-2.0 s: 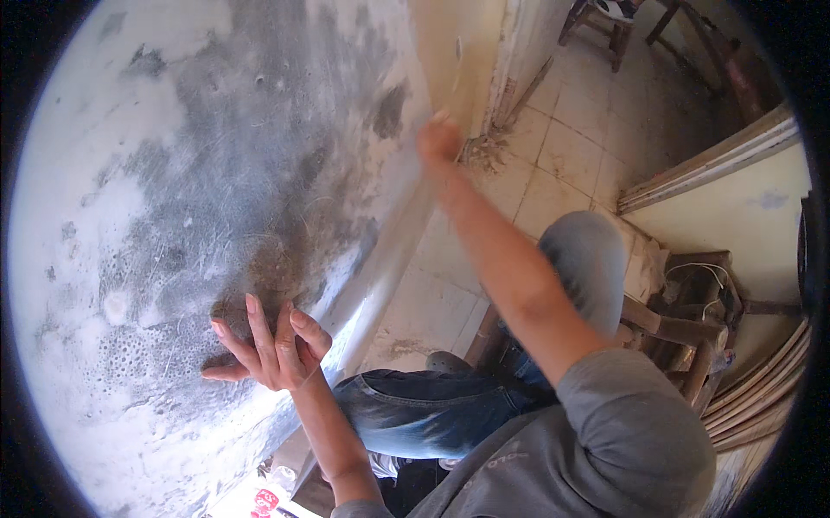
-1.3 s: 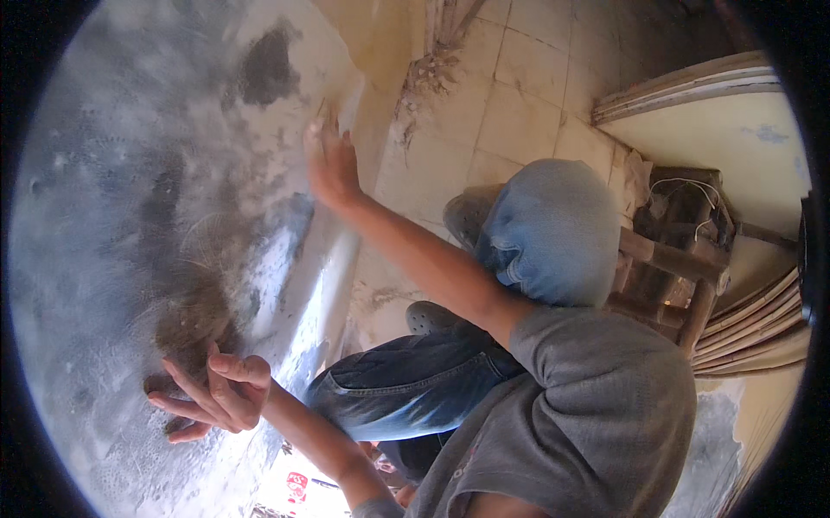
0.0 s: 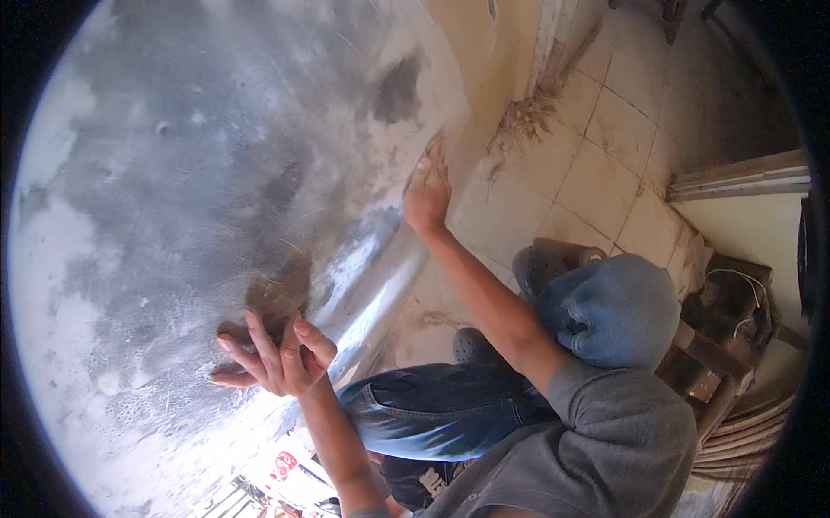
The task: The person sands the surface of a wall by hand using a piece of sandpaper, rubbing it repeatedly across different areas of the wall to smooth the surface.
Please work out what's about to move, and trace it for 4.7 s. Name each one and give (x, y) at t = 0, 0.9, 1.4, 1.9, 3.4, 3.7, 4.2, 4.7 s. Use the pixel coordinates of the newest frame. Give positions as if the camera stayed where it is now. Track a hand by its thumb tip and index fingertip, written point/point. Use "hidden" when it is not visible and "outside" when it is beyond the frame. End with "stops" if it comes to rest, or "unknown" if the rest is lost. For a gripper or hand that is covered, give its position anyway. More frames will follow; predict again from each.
tan piece of sandpaper: (427, 155) (384, 146) (410, 163) (408, 160) (389, 158) (394, 153) (426, 153) (379, 144)
right hand: (418, 158)/(432, 135) (383, 165)/(398, 123) (402, 172)/(411, 143) (392, 168)/(421, 132) (387, 172)/(400, 134) (395, 162)/(409, 127) (411, 165)/(427, 135) (380, 170)/(392, 122)

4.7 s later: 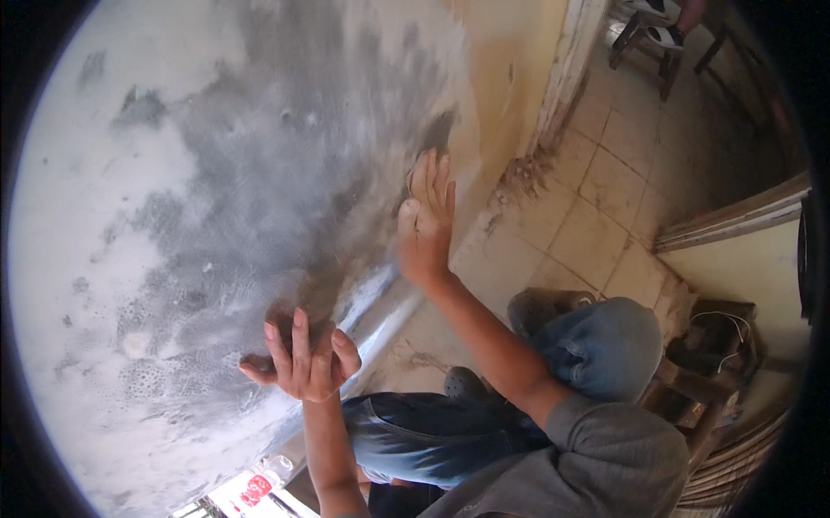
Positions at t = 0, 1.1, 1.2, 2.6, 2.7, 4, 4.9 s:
tan piece of sandpaper: (418, 177) (444, 196) (444, 200) (451, 192) (448, 191) (436, 186) (433, 206)
right hand: (415, 201)/(432, 160) (436, 206)/(439, 174) (435, 207)/(440, 179) (442, 200)/(452, 173) (436, 198)/(446, 170) (433, 202)/(435, 172) (419, 214)/(426, 181)

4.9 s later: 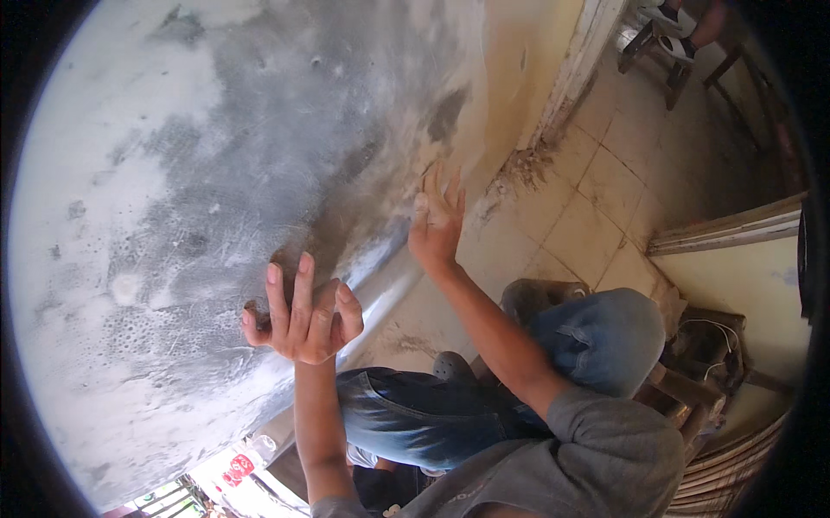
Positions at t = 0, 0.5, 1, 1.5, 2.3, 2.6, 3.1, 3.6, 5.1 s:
tan piece of sandpaper: (431, 185) (430, 184) (436, 172) (449, 155) (430, 189) (448, 164) hidden hidden (448, 206)
left hand: (331, 285)/(330, 293) (332, 285)/(330, 295) (337, 295)/(336, 299) (337, 295)/(337, 299) (338, 294)/(336, 299) (343, 293)/(340, 297) (343, 282)/(337, 288) (346, 263)/(340, 281) (401, 245)/(393, 254)
right hand: (416, 192)/(426, 159) (418, 194)/(429, 167) (423, 180)/(440, 151) (437, 168)/(451, 142) (424, 191)/(437, 158) (434, 178)/(444, 152) (427, 209)/(430, 193) (434, 178)/(443, 168) (448, 191)/(436, 201)

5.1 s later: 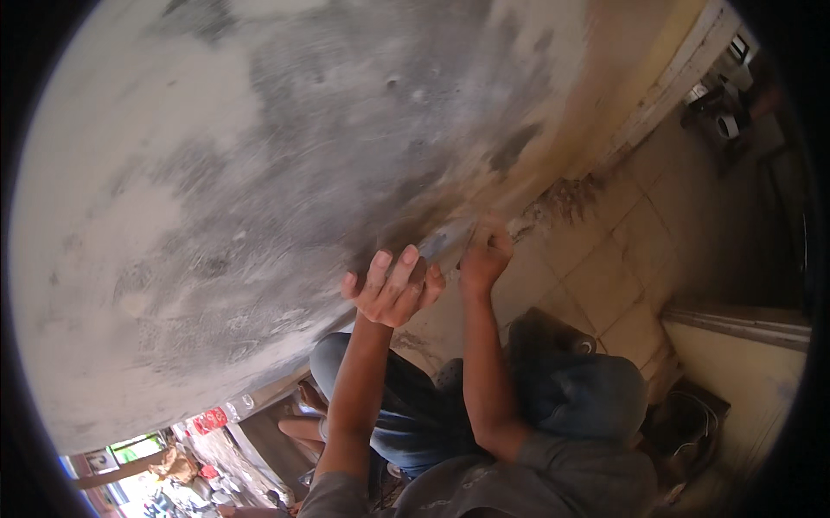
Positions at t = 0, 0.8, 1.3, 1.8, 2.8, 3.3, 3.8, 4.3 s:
tan piece of sandpaper: (484, 231) (484, 222) (476, 224) (455, 224) (457, 220) (459, 217) (449, 225) (481, 204)
right hand: (488, 216)/(473, 221) (488, 217)/(472, 220) (472, 220)/(461, 229) (466, 210)/(453, 222) (462, 212)/(452, 219) (462, 205)/(451, 217) (452, 213)/(440, 230) (477, 193)/(465, 210)

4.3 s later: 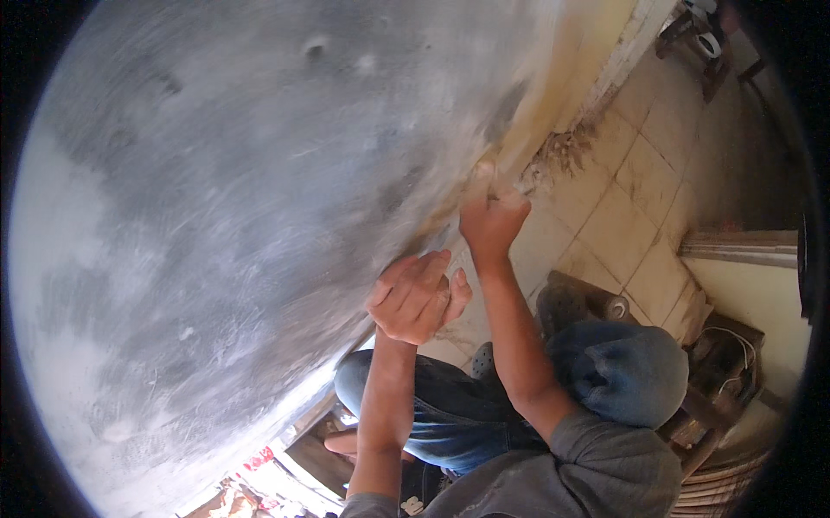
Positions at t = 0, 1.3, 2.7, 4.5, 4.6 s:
tan piece of sandpaper: (482, 183) (461, 206) (439, 234) (438, 237) (437, 242)
right hand: (476, 171)/(466, 192) (454, 206)/(452, 218) (444, 217)/(446, 233) (444, 226)/(443, 238) (441, 230)/(441, 241)

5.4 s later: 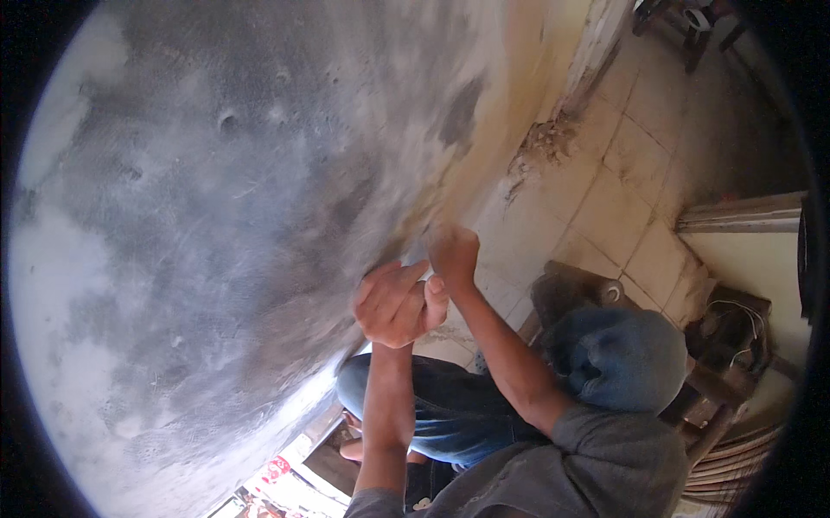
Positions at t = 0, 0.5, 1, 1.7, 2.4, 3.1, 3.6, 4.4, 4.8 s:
tan piece of sandpaper: (438, 231) (444, 226) (427, 229) (454, 203) (433, 216) (435, 216) (432, 227) (456, 201) (453, 201)
right hand: (433, 229)/(438, 242) (435, 218)/(435, 238) (421, 216)/(428, 239) (432, 213)/(437, 221) (420, 200)/(421, 226) (433, 222)/(442, 225) (427, 208)/(423, 239) (442, 188)/(444, 216) (439, 190)/(440, 217)

